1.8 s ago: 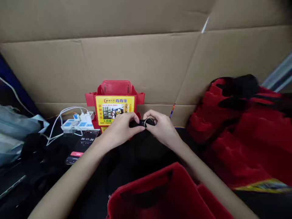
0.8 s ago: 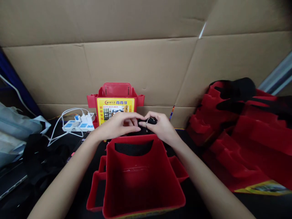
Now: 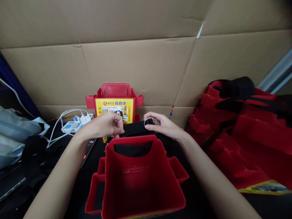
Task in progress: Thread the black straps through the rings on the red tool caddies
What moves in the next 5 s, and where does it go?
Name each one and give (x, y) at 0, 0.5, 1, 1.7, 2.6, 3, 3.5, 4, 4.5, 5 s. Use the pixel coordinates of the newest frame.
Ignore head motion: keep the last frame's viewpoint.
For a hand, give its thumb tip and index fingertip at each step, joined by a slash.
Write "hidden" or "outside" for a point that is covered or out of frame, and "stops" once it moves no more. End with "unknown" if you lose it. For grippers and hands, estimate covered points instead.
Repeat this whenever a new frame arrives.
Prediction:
black strap with metal rings: (137, 128) (141, 128) (139, 123) (139, 118) (133, 140) (132, 147) (137, 159) (135, 158) (135, 157) (132, 157)
left hand: (124, 131)/(121, 132) (141, 133)/(143, 127) (132, 123)/(125, 128) (130, 123)/(122, 126) (122, 196)/(127, 204) (137, 126)/(125, 122) (104, 141)/(106, 140) (110, 137)/(110, 138) (99, 131)/(95, 125) (130, 158)/(132, 158)
right hand: (145, 127)/(146, 122) (143, 132)/(143, 122) (147, 120)/(145, 117) (151, 112)/(149, 109) (166, 176)/(155, 178) (132, 129)/(145, 136) (154, 192)/(158, 196) (147, 204)/(158, 207) (160, 140)/(164, 151) (141, 157)/(136, 151)

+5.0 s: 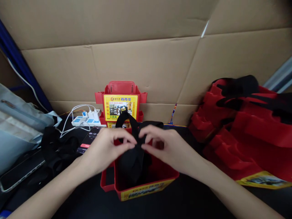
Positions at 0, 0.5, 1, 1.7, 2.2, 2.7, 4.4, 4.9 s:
red tool caddy with yellow label: (142, 169) (142, 169) (151, 156) (174, 123) stops
black strap with metal rings: (136, 149) (136, 143) (173, 109) stops
red tool caddy with yellow label: (121, 102) (121, 102) (121, 102) (121, 102) (121, 102) (121, 102) (144, 158) (142, 154)
left hand: (134, 144)/(136, 145) (129, 177)/(135, 176) (128, 178)/(131, 151) (162, 128)/(155, 112) (142, 158)/(148, 151) (137, 160)/(144, 153) (128, 169)/(124, 168) (77, 163)/(79, 149)
right hand: (144, 145)/(139, 140) (142, 175)/(144, 177) (170, 185)/(152, 175) (174, 138)/(177, 124) (172, 140)/(175, 127) (166, 149)/(158, 143) (163, 168)/(157, 156) (163, 156)/(160, 139)

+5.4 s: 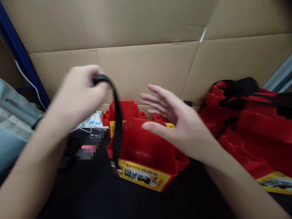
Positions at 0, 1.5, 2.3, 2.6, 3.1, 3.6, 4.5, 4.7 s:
red tool caddy with yellow label: (145, 155) (145, 155) (145, 155) (145, 155) (145, 155) (142, 156) (138, 159) (138, 159)
black strap with metal rings: (117, 113) (146, 111) (138, 112) (145, 110) (150, 113) (172, 120) (166, 123) (167, 126)
left hand: (99, 88)/(101, 92) (117, 110)/(112, 118) (126, 107)/(122, 114) (135, 109)/(133, 114) (148, 113)/(150, 116) (136, 130)/(129, 132) (132, 131)/(126, 132) (131, 132)/(126, 132)
right hand: (145, 122)/(146, 89) (178, 114)/(173, 115) (167, 114)/(165, 98) (156, 111)/(153, 113) (149, 115)/(142, 112) (166, 116)/(159, 117) (158, 125)/(155, 126) (157, 129)/(154, 130)

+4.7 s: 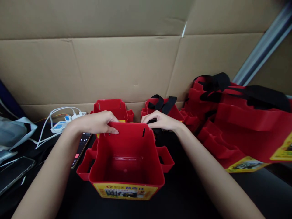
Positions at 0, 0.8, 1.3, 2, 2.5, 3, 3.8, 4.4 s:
black strap with metal rings: (154, 123) (157, 132) (158, 136) (153, 129) (145, 134) (108, 132) (139, 134) (110, 128)
left hand: (117, 133)/(112, 134) (119, 133)/(110, 133) (118, 133)/(110, 134) (119, 130)/(118, 127) (141, 137)/(132, 143) (60, 128)/(58, 131) (131, 131)/(126, 135) (67, 121)/(62, 123)
right hand: (145, 127)/(142, 128) (146, 130)/(145, 130) (146, 134)/(147, 135) (152, 135)/(142, 131) (149, 134)/(146, 134) (150, 132)/(150, 134) (152, 131)/(155, 131) (150, 133)/(155, 134)

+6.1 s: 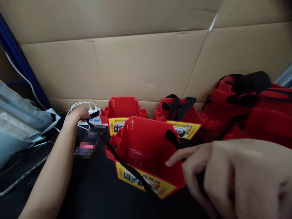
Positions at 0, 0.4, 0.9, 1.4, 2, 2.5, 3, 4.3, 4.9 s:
red tool caddy with yellow label: (146, 157) (145, 156) (146, 155) (145, 154) (146, 161) (146, 160) (148, 163) (146, 168) (148, 183)
black strap with metal rings: (132, 172) (114, 115) (118, 153) (117, 147) (116, 161) (120, 146) (119, 146) (146, 128) (147, 122)
right hand: outside (155, 125)/(145, 116) (155, 125)/(143, 118) (155, 125)/(143, 119) (150, 118)/(142, 122) (146, 110)/(144, 111) unknown

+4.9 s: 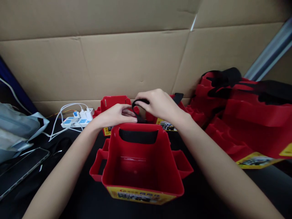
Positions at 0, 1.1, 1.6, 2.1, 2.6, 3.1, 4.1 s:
black strap with metal rings: (139, 119) (131, 102) (132, 107) (138, 113) (131, 100) (129, 111) (150, 129)
left hand: (138, 119)/(138, 107) (135, 106)/(132, 98) (103, 107)/(103, 109) (132, 114)/(133, 120) (131, 107)/(129, 109) (139, 102)/(140, 105) (152, 132)/(151, 130)
right hand: (139, 101)/(137, 101) (134, 102)/(131, 102) (162, 108)/(161, 109) (164, 122)/(168, 118) (176, 123)/(168, 125) (141, 103)/(136, 99) (156, 128)/(160, 138)

